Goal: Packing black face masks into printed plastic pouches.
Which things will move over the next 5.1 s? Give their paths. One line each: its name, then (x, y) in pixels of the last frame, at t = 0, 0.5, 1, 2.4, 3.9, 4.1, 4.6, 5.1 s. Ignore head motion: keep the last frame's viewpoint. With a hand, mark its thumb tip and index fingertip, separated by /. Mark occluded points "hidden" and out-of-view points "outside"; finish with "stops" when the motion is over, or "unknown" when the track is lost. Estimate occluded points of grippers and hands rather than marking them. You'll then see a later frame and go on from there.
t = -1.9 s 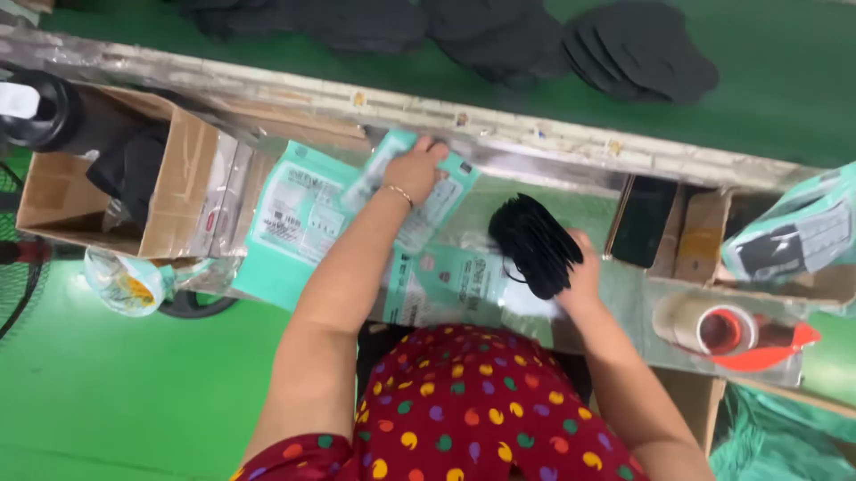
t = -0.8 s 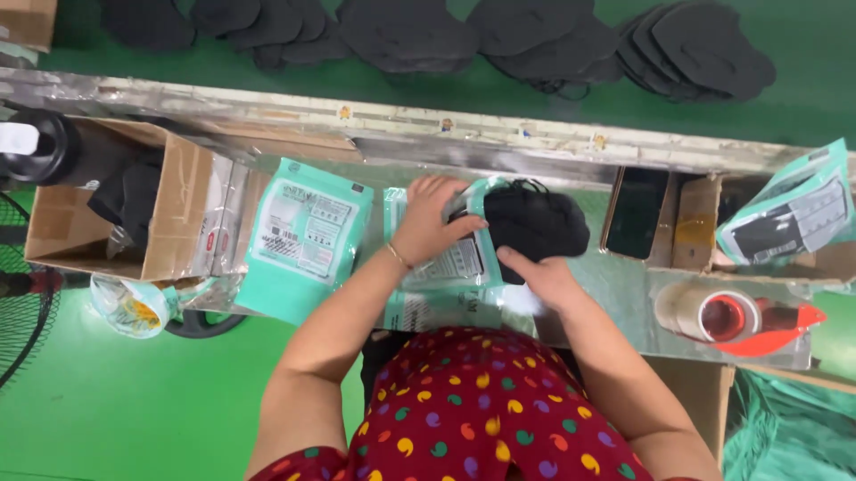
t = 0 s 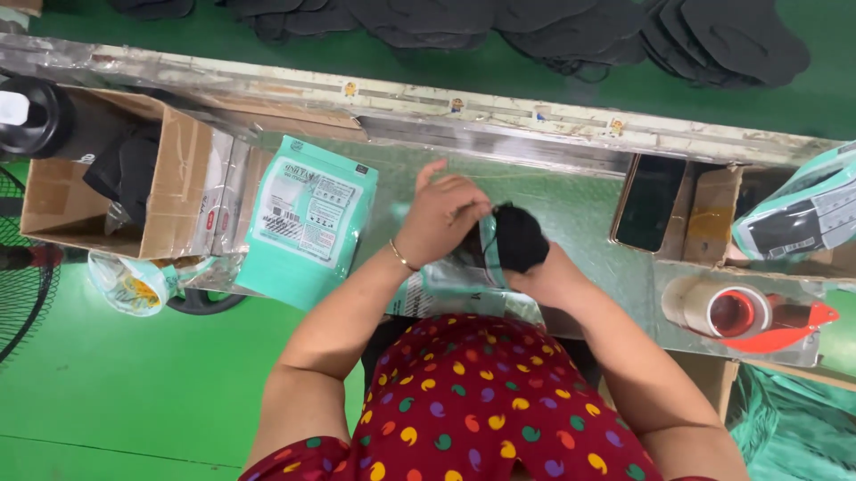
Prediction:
stack of black face masks: (506, 240) (492, 243) (495, 261) outside hidden hidden hidden hidden
stack of black face masks: (725, 37) (725, 37) (725, 37) (558, 114) (494, 209) (497, 222) (523, 221) (516, 211)
teal printed plastic pouch: (457, 254) (487, 240) (497, 259) outside hidden hidden hidden hidden
teal printed plastic pouch: (308, 223) (308, 223) (308, 223) (308, 223) (315, 220) (326, 199) (428, 185) (421, 225)
left hand: (486, 211)/(482, 212) (479, 187)/(473, 182) (502, 239)/(494, 233) (534, 207)/(577, 182) (335, 174)/(325, 163) (358, 170)/(343, 167) (455, 234)/(471, 224) (470, 214)/(455, 163)
right hand: (508, 275)/(504, 250) (503, 282)/(504, 257) (511, 244)/(509, 231) (598, 163)/(598, 146) (508, 226)/(501, 208) (512, 224)/(509, 207) (500, 222)/(506, 191) (492, 244)/(496, 214)

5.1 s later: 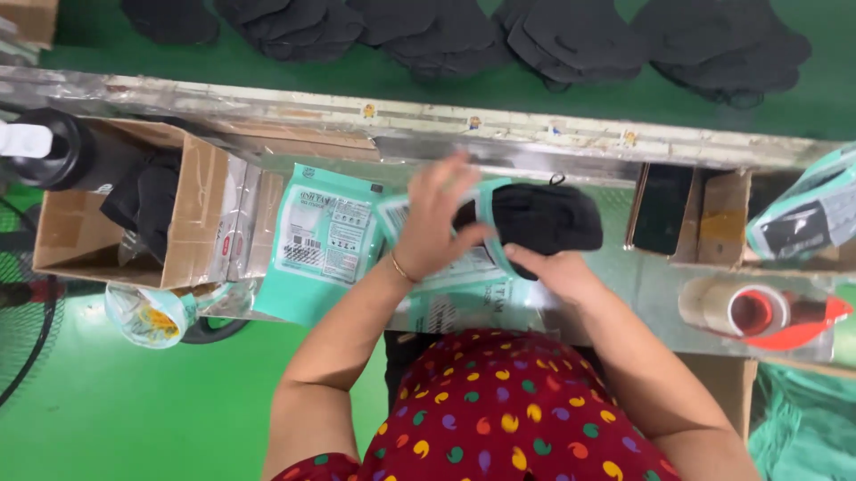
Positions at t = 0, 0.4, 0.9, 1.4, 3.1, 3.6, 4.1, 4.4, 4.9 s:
stack of black face masks: (538, 220) (533, 248) (528, 268) (550, 285) hidden hidden hidden hidden hidden
stack of black face masks: (722, 47) (722, 47) (722, 47) (722, 47) (722, 47) (722, 47) (686, 80) (529, 209) (511, 237)
teal printed plastic pouch: (448, 238) (482, 261) (539, 270) (570, 288) hidden outside hidden hidden hidden
left hand: (490, 224)/(474, 175) (500, 215)/(493, 217) (526, 236)/(522, 225) (564, 268)/(558, 262) (519, 265)/(524, 251) (495, 278)/(495, 265) (510, 244)/(513, 234) (480, 216)/(500, 186) (481, 229)/(481, 181)
right hand: (508, 253)/(510, 223) (532, 284)/(533, 266) (544, 288)/(548, 267) (570, 275)/(572, 267) unknown

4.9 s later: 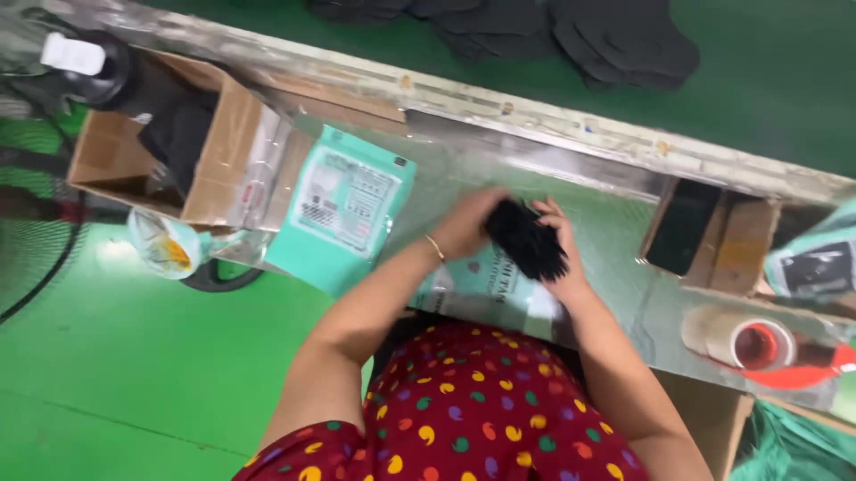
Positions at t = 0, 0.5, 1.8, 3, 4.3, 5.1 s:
stack of black face masks: (526, 239) (568, 229) (574, 232) (515, 254) (519, 247) hidden
stack of black face masks: (625, 43) (625, 43) (625, 43) (625, 43) (625, 43) (820, 5)
teal printed plastic pouch: (341, 208) (346, 208) (486, 220) (474, 239) (536, 244) hidden
left hand: (494, 227)/(503, 179) (381, 164)/(373, 158) (509, 221)/(521, 200) (531, 221)/(526, 216) (523, 221)/(522, 213) (488, 236)/(497, 212)
right hand: (517, 243)/(539, 217) (544, 239)/(550, 222) (533, 256)/(540, 231) (524, 268)/(512, 257) (563, 237)/(580, 239) (803, 61)/(828, 33)

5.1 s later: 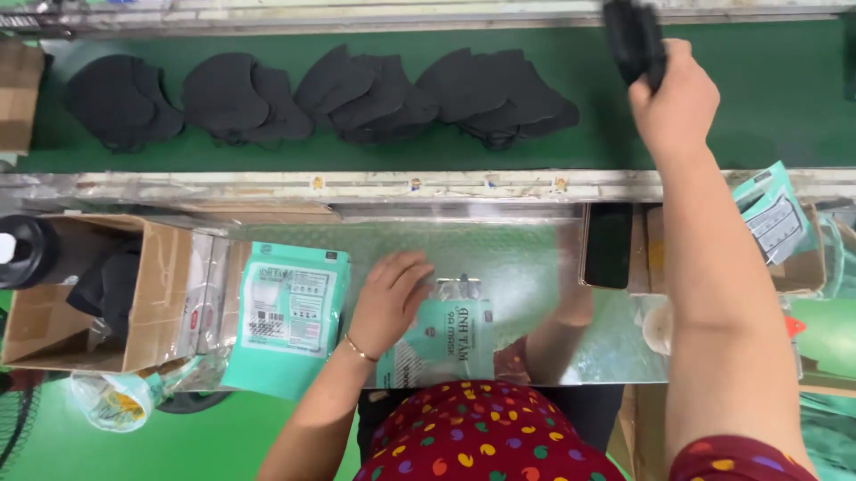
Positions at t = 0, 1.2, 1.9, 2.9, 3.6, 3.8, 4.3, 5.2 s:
stack of black face masks: (633, 43) (476, 270) (477, 267) (484, 260) (420, 293) (427, 303) (438, 311) (851, 114)
teal printed plastic pouch: (288, 318) (288, 318) (277, 302) (387, 265) (413, 287) (431, 297) (444, 309) (855, 103)
left hand: (427, 289)/(428, 266) (447, 285)/(450, 228) (307, 242)/(300, 229) (437, 307)/(452, 300) (418, 224)/(409, 228) (445, 268)/(442, 254) (456, 278)/(450, 266) (419, 283)/(402, 243)
right hand: (649, 80)/(658, 55) (478, 295)/(493, 239) (486, 286)/(474, 276) (458, 291)/(458, 269) (458, 324)/(451, 305) (463, 292)/(474, 246) (462, 280)/(465, 273) (673, 63)/(719, 38)

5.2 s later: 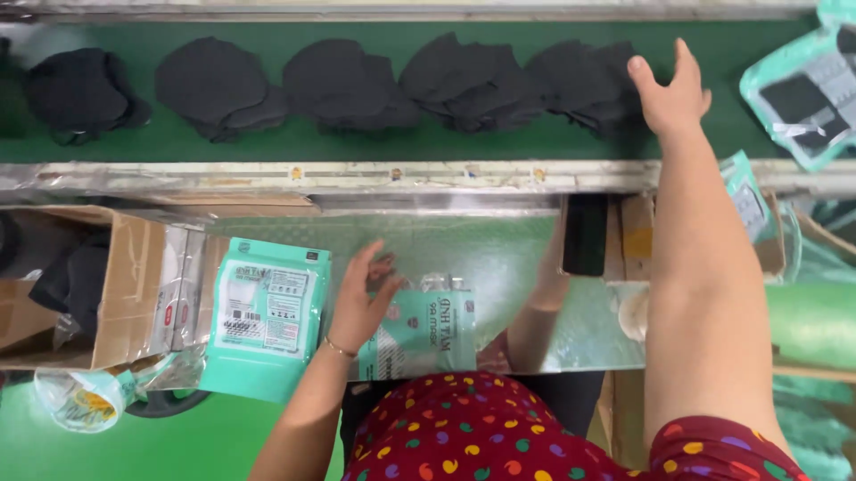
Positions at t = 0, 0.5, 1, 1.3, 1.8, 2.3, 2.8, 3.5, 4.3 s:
stack of black face masks: (588, 87) (491, 178) (400, 262) (415, 298) (449, 275) (468, 253) (441, 273) (418, 329) (721, 108)
teal printed plastic pouch: (265, 318) (265, 318) (265, 318) (265, 318) (276, 309) (361, 277) (384, 311) (414, 337) (651, 121)
left hand: (398, 280)/(379, 240) (416, 263)/(431, 238) (420, 283)/(392, 212) (403, 278)/(405, 244) (295, 256)/(282, 247) (391, 300)/(405, 290) (396, 263)/(392, 263) (428, 291)/(422, 285) (394, 291)/(388, 261)

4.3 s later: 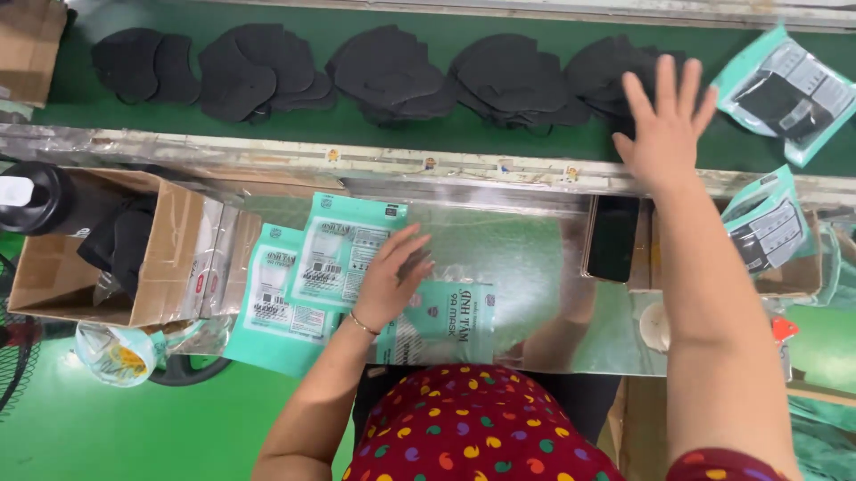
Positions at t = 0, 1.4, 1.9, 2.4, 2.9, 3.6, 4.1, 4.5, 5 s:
stack of black face masks: (615, 77) (474, 268) (491, 253) (534, 257) (472, 254) (498, 260) (495, 249) (478, 254) (447, 300)
teal printed plastic pouch: (345, 251) (345, 251) (358, 247) (350, 246) (350, 246) (359, 251) (406, 249) (436, 281) (461, 293)
left hand: (428, 266)/(425, 236) (441, 269)/(461, 240) (386, 233)/(370, 206) (444, 247)/(448, 243) (456, 269)/(450, 222) (373, 223)/(362, 214) (433, 278)/(448, 271) (433, 236)/(430, 232) (466, 266)/(459, 258)
right hand: (619, 132)/(638, 79) (488, 256)/(496, 222) (503, 274)/(492, 255) (534, 277)/(534, 241) (481, 284)/(530, 222) (502, 283)/(493, 259) (484, 262)/(488, 242) (485, 278)/(481, 270) (491, 288)/(495, 243)

